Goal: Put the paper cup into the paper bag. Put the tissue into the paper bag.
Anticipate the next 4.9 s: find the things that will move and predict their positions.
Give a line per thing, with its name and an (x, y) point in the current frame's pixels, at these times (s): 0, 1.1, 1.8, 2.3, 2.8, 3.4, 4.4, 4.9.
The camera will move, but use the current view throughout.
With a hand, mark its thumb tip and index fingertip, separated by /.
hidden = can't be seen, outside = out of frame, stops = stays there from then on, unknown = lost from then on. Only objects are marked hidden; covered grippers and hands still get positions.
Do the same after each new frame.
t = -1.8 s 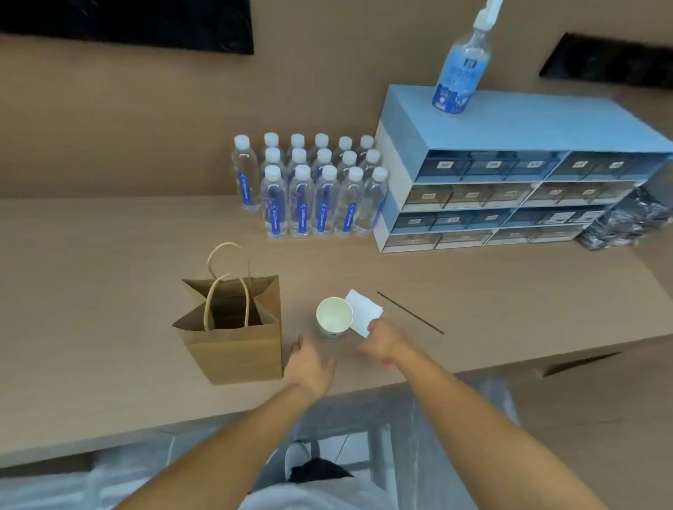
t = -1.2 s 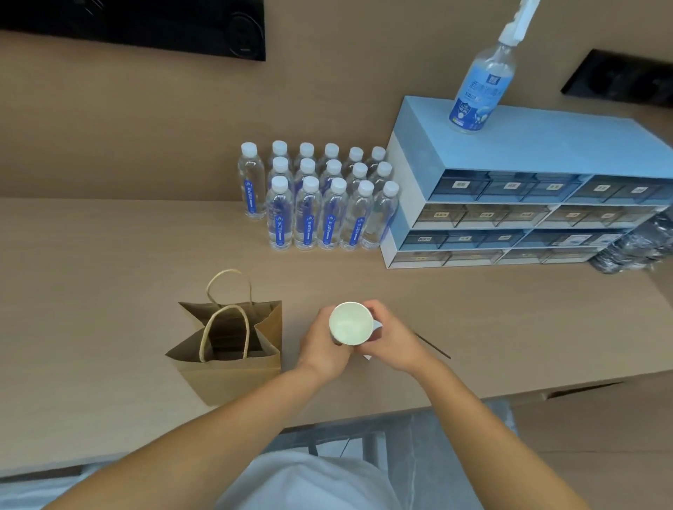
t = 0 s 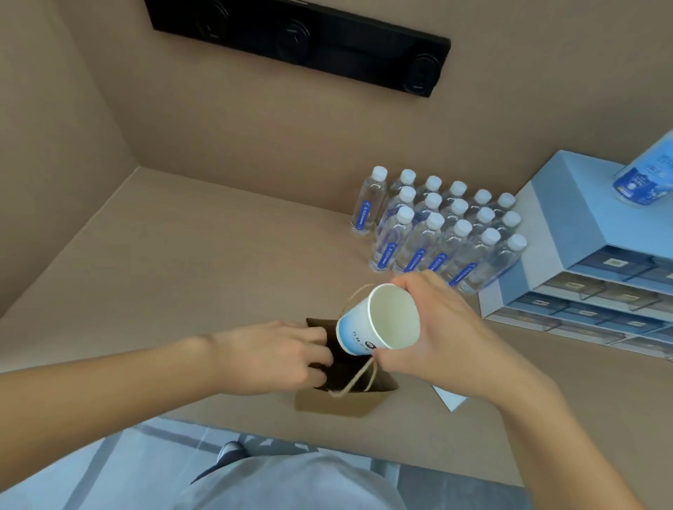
white and blue paper cup: (380, 320) (327, 361) (324, 369) stops
white tissue: (450, 399) (450, 399) (450, 399) (450, 399) (441, 374) (431, 393) (357, 343) (425, 362)
left hand: (308, 368)/(314, 374) (304, 397)/(288, 374) (299, 384)/(287, 366) (281, 351)/(290, 333) (289, 362)/(275, 330) (291, 359)/(278, 331) stops
right hand: (376, 358)/(381, 297) (338, 381)/(347, 336) (303, 369)/(312, 361) (371, 315)/(359, 319) (438, 382)/(445, 363) (433, 384)/(424, 382) (370, 340)/(346, 333) (429, 356)/(432, 356)

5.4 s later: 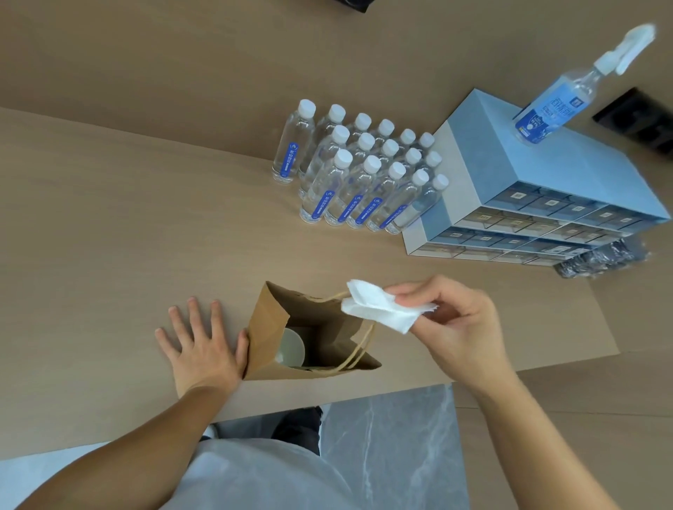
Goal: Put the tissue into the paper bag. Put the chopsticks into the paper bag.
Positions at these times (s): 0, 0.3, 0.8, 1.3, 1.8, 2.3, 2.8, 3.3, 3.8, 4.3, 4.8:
white tissue: (383, 307) (404, 289) (363, 280) (306, 327) (287, 324) (295, 322) (303, 320) (310, 318) stops
thin dark chopstick: (459, 320) (459, 320) (459, 320) (459, 320) (459, 320) (459, 320) (459, 320) (459, 320) (459, 320) (439, 302) (434, 306)
left hand: (241, 331)/(210, 305) (241, 331)/(212, 306) (241, 331)/(211, 306) (241, 331)/(212, 307) (240, 331)/(212, 306) (240, 330)/(211, 307) (242, 332)/(212, 309) (243, 334)/(214, 308) (234, 345)/(209, 309) (238, 342)/(210, 308) (242, 341)/(213, 308)
right hand: (387, 308)/(399, 307) (385, 316)/(417, 321) (365, 313)/(379, 313) (347, 314)/(343, 328) (318, 318)/(316, 318) (307, 317)/(313, 318) (304, 337)/(305, 335) (374, 311)/(355, 313) (443, 340)/(450, 324) (417, 321)/(418, 322) (408, 322)/(411, 326)

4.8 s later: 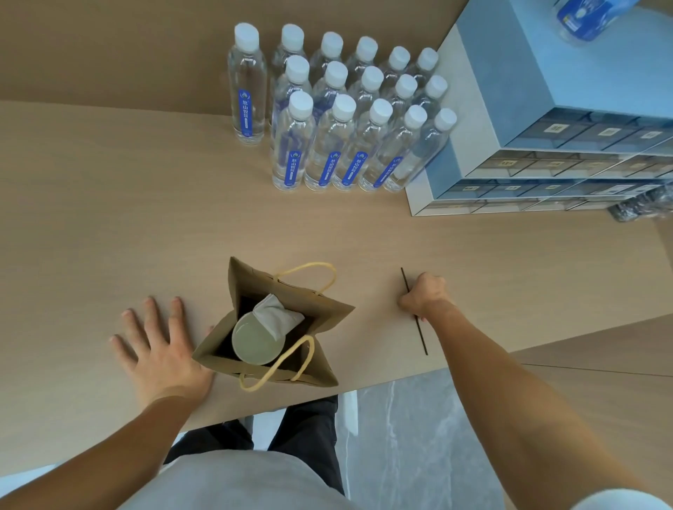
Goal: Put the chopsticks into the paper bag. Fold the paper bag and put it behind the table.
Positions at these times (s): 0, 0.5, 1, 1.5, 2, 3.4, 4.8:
thin dark chopstick: (414, 311) (408, 301) (402, 310) hidden (231, 365) hidden hidden
brown paper bag: (272, 327) (272, 327) (272, 327) (272, 327) (272, 327) (272, 341) (264, 357)
left hand: (210, 342)/(175, 306) (207, 337)/(174, 305) (210, 339)/(174, 304) (205, 338)/(176, 309) (205, 332)/(173, 304) (208, 372)/(240, 344) (247, 338)/(250, 333)
right hand: (410, 300)/(414, 303) (414, 291)/(412, 292) (408, 293)/(404, 301) (495, 264)/(468, 270) (305, 307)/(300, 304) (302, 373)/(302, 349) (299, 338)/(301, 331)

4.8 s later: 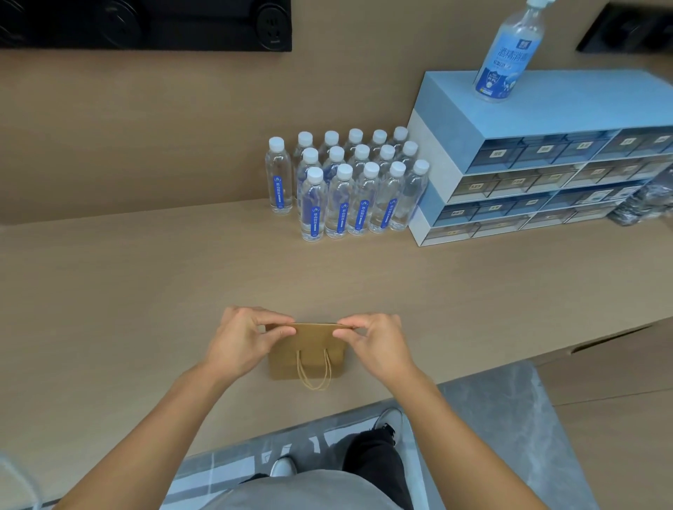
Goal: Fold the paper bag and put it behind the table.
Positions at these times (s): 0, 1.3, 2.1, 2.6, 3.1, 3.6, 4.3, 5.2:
brown paper bag: (308, 351) (309, 339) (215, 206) (206, 190) (213, 194) (206, 191) (208, 193) (205, 181)
left hand: (294, 330)/(295, 325) (300, 335)/(288, 302) (205, 196)/(188, 179) (191, 183)/(178, 175) (193, 192)/(186, 178) (168, 173)/(177, 171) (171, 168)/(177, 170) (171, 155)/(179, 157)
right hand: (333, 329)/(334, 326) (309, 344)/(315, 322) (221, 194)/(221, 185) (203, 176)/(211, 169) (215, 188)/(225, 179) (231, 165)/(224, 170) (236, 158)/(230, 161) (225, 145)/(221, 149)

